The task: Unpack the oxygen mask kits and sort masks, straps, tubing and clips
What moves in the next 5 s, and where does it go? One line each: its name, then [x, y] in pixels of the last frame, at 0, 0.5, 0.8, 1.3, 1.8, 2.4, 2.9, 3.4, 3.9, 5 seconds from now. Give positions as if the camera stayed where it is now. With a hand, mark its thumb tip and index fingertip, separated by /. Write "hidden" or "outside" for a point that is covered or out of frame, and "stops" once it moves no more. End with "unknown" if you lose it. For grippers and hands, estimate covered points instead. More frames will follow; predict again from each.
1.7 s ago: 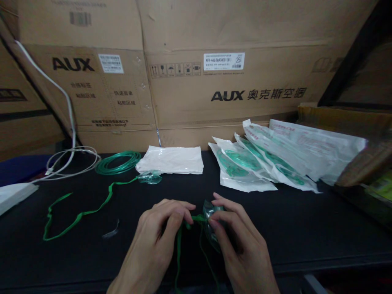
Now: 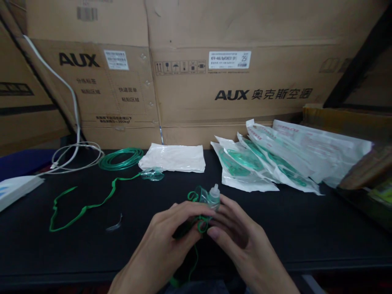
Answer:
clear oxygen mask with green strap: [207, 204] [255, 192] [238, 198] [234, 201] [234, 201] [245, 199] [286, 200] [270, 222] [252, 234] [240, 240]
coiled green tubing: [121, 158] [121, 158] [121, 158] [129, 156] [118, 151] [116, 91] [210, 206] [202, 213] [202, 213] [193, 213]
left hand: [200, 224]/[216, 216] [187, 212]/[202, 208] [162, 191]/[170, 185] [135, 162]/[132, 159] [119, 132]/[110, 137] [103, 78]/[95, 76] [195, 219]/[209, 211] [160, 241]/[169, 220] [149, 231]/[171, 228] [214, 232]/[213, 233]
right hand: [210, 226]/[212, 197] [255, 197]/[259, 186] [244, 204]/[245, 193] [240, 210]/[241, 197] [239, 210]/[239, 197] [250, 208]/[250, 194] [296, 195]/[283, 195] [259, 188]/[257, 212] [234, 207]/[237, 208] [226, 209]/[230, 227]

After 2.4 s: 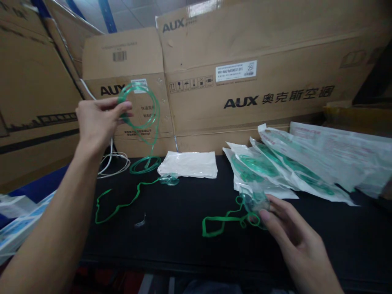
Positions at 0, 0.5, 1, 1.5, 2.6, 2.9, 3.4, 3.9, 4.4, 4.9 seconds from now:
clear oxygen mask with green strap: [255, 204] [300, 207] [281, 229] [265, 241] [250, 243] [248, 232] [248, 240] [249, 231] [250, 240] [249, 245]
coiled green tubing: [140, 112] [219, 209] [214, 216] [213, 216] [206, 216] [205, 218] [205, 218] [206, 213] stops
left hand: [131, 105]/[126, 103] [205, 219]/[219, 213] [176, 238]/[184, 221] [167, 228]/[185, 228] [225, 235]/[225, 236] [220, 234]/[222, 232] [221, 233]/[225, 232] [221, 236]/[224, 234] [223, 241]/[226, 238] [221, 238]/[225, 242]
right hand: [259, 213]/[261, 200] [310, 202]/[296, 202] [267, 194]/[268, 219] [246, 212]/[249, 214] [235, 213]/[241, 232] [242, 216]/[241, 222] [240, 234]/[239, 233] [237, 234]/[235, 235] [237, 241]/[235, 245] [238, 248]/[232, 252]

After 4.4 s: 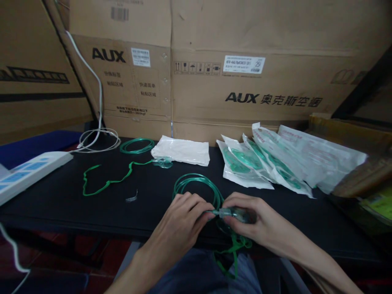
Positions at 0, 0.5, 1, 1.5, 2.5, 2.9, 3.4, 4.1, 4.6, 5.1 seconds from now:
clear oxygen mask with green strap: [233, 216] [233, 219] [228, 215] [221, 212] [219, 193] [225, 181] [229, 182] [244, 192] [241, 191] [245, 189]
coiled green tubing: [198, 194] [197, 194] [197, 193] [196, 192] [201, 217] [206, 205] [211, 212] [220, 211] stops
clear strapless oxygen mask: [163, 163] [163, 163] [163, 163] [163, 163] [163, 163] [163, 163] [163, 163] [151, 159] [147, 165] [147, 165]
left hand: [211, 215]/[213, 214] [209, 214]/[212, 217] [206, 214]/[212, 216] [205, 210]/[212, 213] [192, 190]/[195, 189] [200, 178]/[208, 172] [209, 182]/[214, 178] [155, 165]/[157, 160] [212, 154]/[199, 150] [206, 152]/[202, 147]
right hand: [223, 216]/[220, 219] [223, 221]/[217, 223] [218, 214]/[217, 223] [220, 218]/[212, 214] [216, 202]/[220, 185] [218, 197]/[224, 166] [220, 184]/[225, 191] [234, 187]/[236, 193] [235, 188]/[238, 194] [237, 187]/[240, 193]

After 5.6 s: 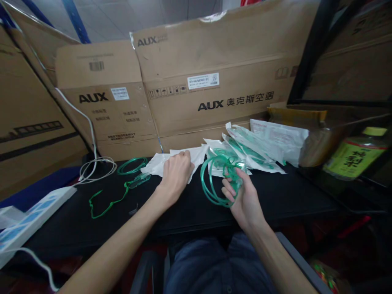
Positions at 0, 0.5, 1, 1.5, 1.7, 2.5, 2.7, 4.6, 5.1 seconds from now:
clear oxygen mask with green strap: [236, 170] [241, 169] [230, 170] [229, 169] [223, 170] [216, 163] [223, 163] hidden hidden
coiled green tubing: [219, 180] [218, 176] [216, 177] [210, 168] [213, 171] [200, 158] [204, 148] hidden hidden
white plastic pouch: [184, 161] [188, 166] [190, 156] [188, 167] [196, 167] [202, 157] [209, 154] [217, 156] [211, 160]
left hand: [186, 161]/[186, 160] [199, 167]/[201, 163] [212, 169]/[213, 167] [216, 165]/[219, 162] [214, 162]/[215, 160] [228, 179]/[232, 177] [227, 190]/[222, 181] [217, 150]/[214, 149] [216, 155]/[210, 153]
right hand: [234, 168]/[234, 175] [228, 164]/[236, 168] [228, 169]/[231, 163] [230, 169]/[227, 161] [223, 174]/[222, 168] [214, 172]/[219, 174] [216, 163]/[222, 161] [230, 165]/[232, 161] [219, 176]/[220, 179]

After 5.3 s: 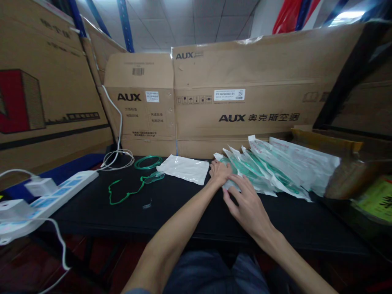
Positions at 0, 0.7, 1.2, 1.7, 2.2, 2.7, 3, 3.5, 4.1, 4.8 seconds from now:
clear strapless oxygen mask: [155, 177] [156, 176] [197, 199] [203, 197] [203, 192] [208, 195] [208, 196] [210, 200] [210, 199] [205, 198]
small metal nose clip: [148, 205] [148, 205] [148, 205] [148, 205] [148, 205] [161, 198] [198, 200] [201, 201] [200, 201] [196, 203]
left hand: [231, 164]/[224, 161] [157, 178]/[157, 173] [197, 196]/[202, 187] [193, 195]/[197, 193] [192, 197]/[196, 183] [161, 197]/[158, 200] [195, 198]/[197, 202] [200, 206]/[203, 195] [199, 206]/[201, 199] [196, 204]/[200, 199]
right hand: [226, 190]/[224, 192] [206, 200]/[204, 206] [197, 200]/[197, 188] [207, 195]/[204, 189] [210, 194]/[207, 187] [214, 189]/[208, 187] [210, 191]/[208, 188] [211, 191]/[208, 193] [208, 200]/[205, 190] [205, 198]/[201, 193]

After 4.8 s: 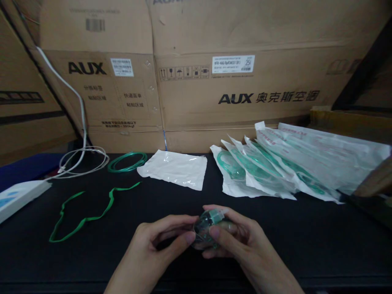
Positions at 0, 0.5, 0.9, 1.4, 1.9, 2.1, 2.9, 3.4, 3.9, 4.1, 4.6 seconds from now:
clear strapless oxygen mask: [209, 228] [211, 226] [211, 221] [215, 220] [217, 216] [216, 216] [216, 223] [215, 225] [215, 227] [217, 230] [217, 231]
small metal nose clip: [195, 230] [191, 229] [185, 261] [193, 240] [194, 226] [194, 227] [197, 224] [195, 227] [197, 228] [200, 232] [197, 236]
left hand: [195, 236]/[200, 222] [193, 229]/[198, 222] [186, 218]/[190, 207] [186, 248]/[189, 251] [184, 229]/[189, 230] [184, 225]/[191, 226] [196, 232]/[199, 218] [194, 231]/[198, 219] [195, 233]/[197, 224] [197, 234]/[201, 229] [199, 244]/[201, 229]
right hand: [210, 228]/[200, 211] [211, 226]/[203, 209] [210, 218]/[205, 206] [215, 216]/[210, 203] [217, 212]/[212, 199] [215, 213]/[209, 199] [217, 221]/[209, 207] [217, 223]/[207, 207] [219, 227]/[209, 210] [219, 232]/[211, 213] [221, 240]/[212, 217]

